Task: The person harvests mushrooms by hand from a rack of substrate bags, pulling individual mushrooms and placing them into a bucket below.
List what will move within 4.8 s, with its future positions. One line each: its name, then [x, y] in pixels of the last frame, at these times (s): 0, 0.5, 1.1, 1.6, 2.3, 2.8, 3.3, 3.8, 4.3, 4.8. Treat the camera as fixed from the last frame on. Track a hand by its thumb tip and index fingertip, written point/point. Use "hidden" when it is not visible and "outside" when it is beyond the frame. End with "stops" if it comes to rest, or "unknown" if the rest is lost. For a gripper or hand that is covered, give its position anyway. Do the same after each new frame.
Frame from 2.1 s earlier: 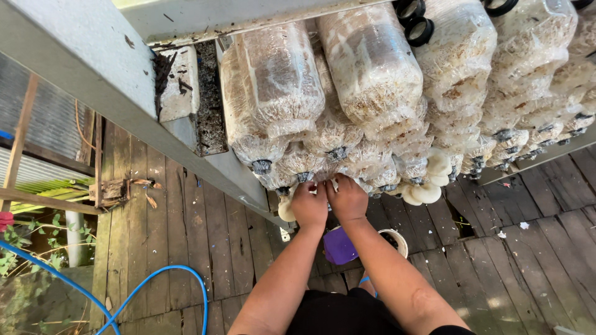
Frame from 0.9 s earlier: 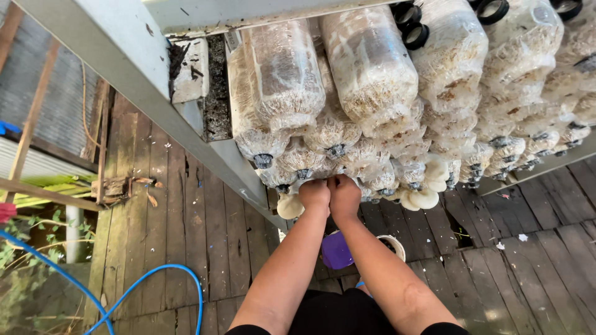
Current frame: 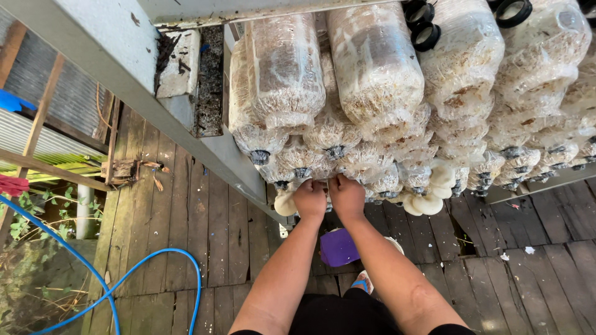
left hand: [313, 183]/[319, 186] [317, 179]/[322, 190] [320, 179]/[319, 191] [327, 187]/[328, 192] [325, 179]/[331, 186] [333, 181]/[333, 185] [326, 183]/[328, 186] [306, 210]/[307, 208] [325, 187]/[327, 193] [311, 179]/[308, 178]
right hand: [333, 179]/[337, 185] [332, 179]/[334, 183] [330, 179]/[336, 184] [333, 179]/[334, 186] [330, 181]/[335, 185] [333, 181]/[335, 183] [334, 179]/[338, 179] [340, 217]/[344, 217] [332, 181]/[332, 184] [333, 177]/[337, 181]

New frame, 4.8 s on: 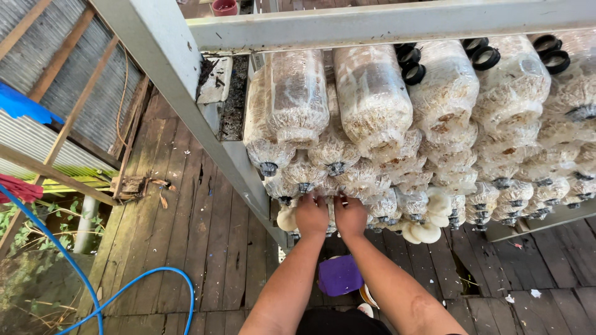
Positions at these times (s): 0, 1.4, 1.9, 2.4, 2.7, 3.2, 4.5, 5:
black plastic ring: [305, 187] [305, 186] [305, 188] [306, 187] [304, 187] [303, 187] [306, 191] [328, 215]
left hand: [316, 197]/[313, 196] [301, 192]/[299, 184] [300, 194]/[301, 196] [299, 188]/[297, 198] [296, 190]/[296, 186] [299, 192]/[295, 190] [301, 200]/[300, 195] [330, 221]/[318, 230]
right hand: [337, 197]/[340, 201] [310, 187]/[313, 181] [308, 192]/[308, 183] [306, 197]/[306, 194] [309, 192]/[314, 181] [307, 194]/[309, 192] [307, 198]/[311, 191] [334, 220]/[326, 210]

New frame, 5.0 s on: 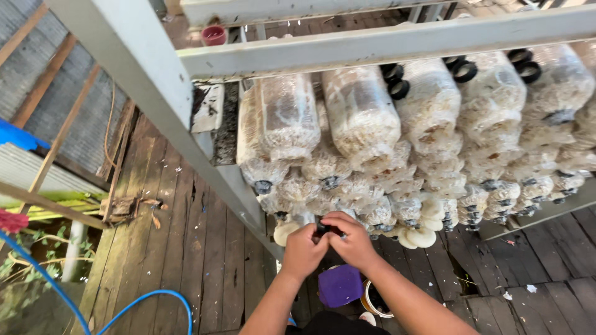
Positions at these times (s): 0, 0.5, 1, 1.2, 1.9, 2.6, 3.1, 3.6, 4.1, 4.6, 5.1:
black plastic ring: [325, 228] [429, 124] [395, 94] [395, 92] [400, 92] stops
left hand: [327, 235]/[315, 244] [432, 139]/[417, 134] [392, 108]/[389, 97] [397, 106]/[390, 93] [307, 228]/[306, 223] [297, 206]/[292, 201] [295, 204]/[294, 200] [294, 203]/[293, 200] [289, 203]/[288, 203] [289, 198]/[289, 200] [291, 205]/[290, 205]
right hand: [332, 233]/[323, 224] [429, 131]/[436, 127] [404, 100]/[413, 97] [401, 101]/[412, 98] [313, 231]/[312, 228] [306, 206]/[307, 200] [303, 206]/[301, 202] [300, 205]/[301, 200] [299, 203]/[301, 201] [297, 200]/[298, 198] [301, 206]/[306, 201]

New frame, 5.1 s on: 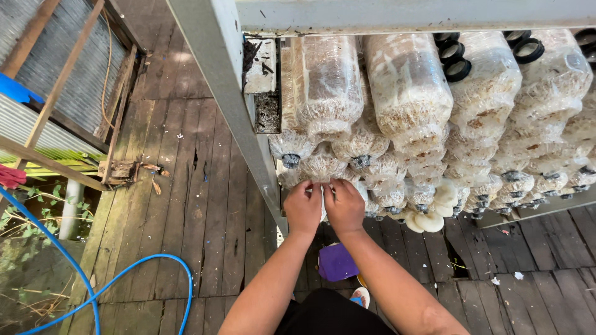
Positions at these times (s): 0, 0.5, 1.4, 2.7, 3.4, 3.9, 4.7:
left hand: [316, 182]/[314, 183] [314, 187]/[313, 188] [326, 188]/[328, 191] [325, 188]/[327, 188] [316, 188]/[313, 185] [317, 184]/[318, 178] [314, 180]/[315, 181]

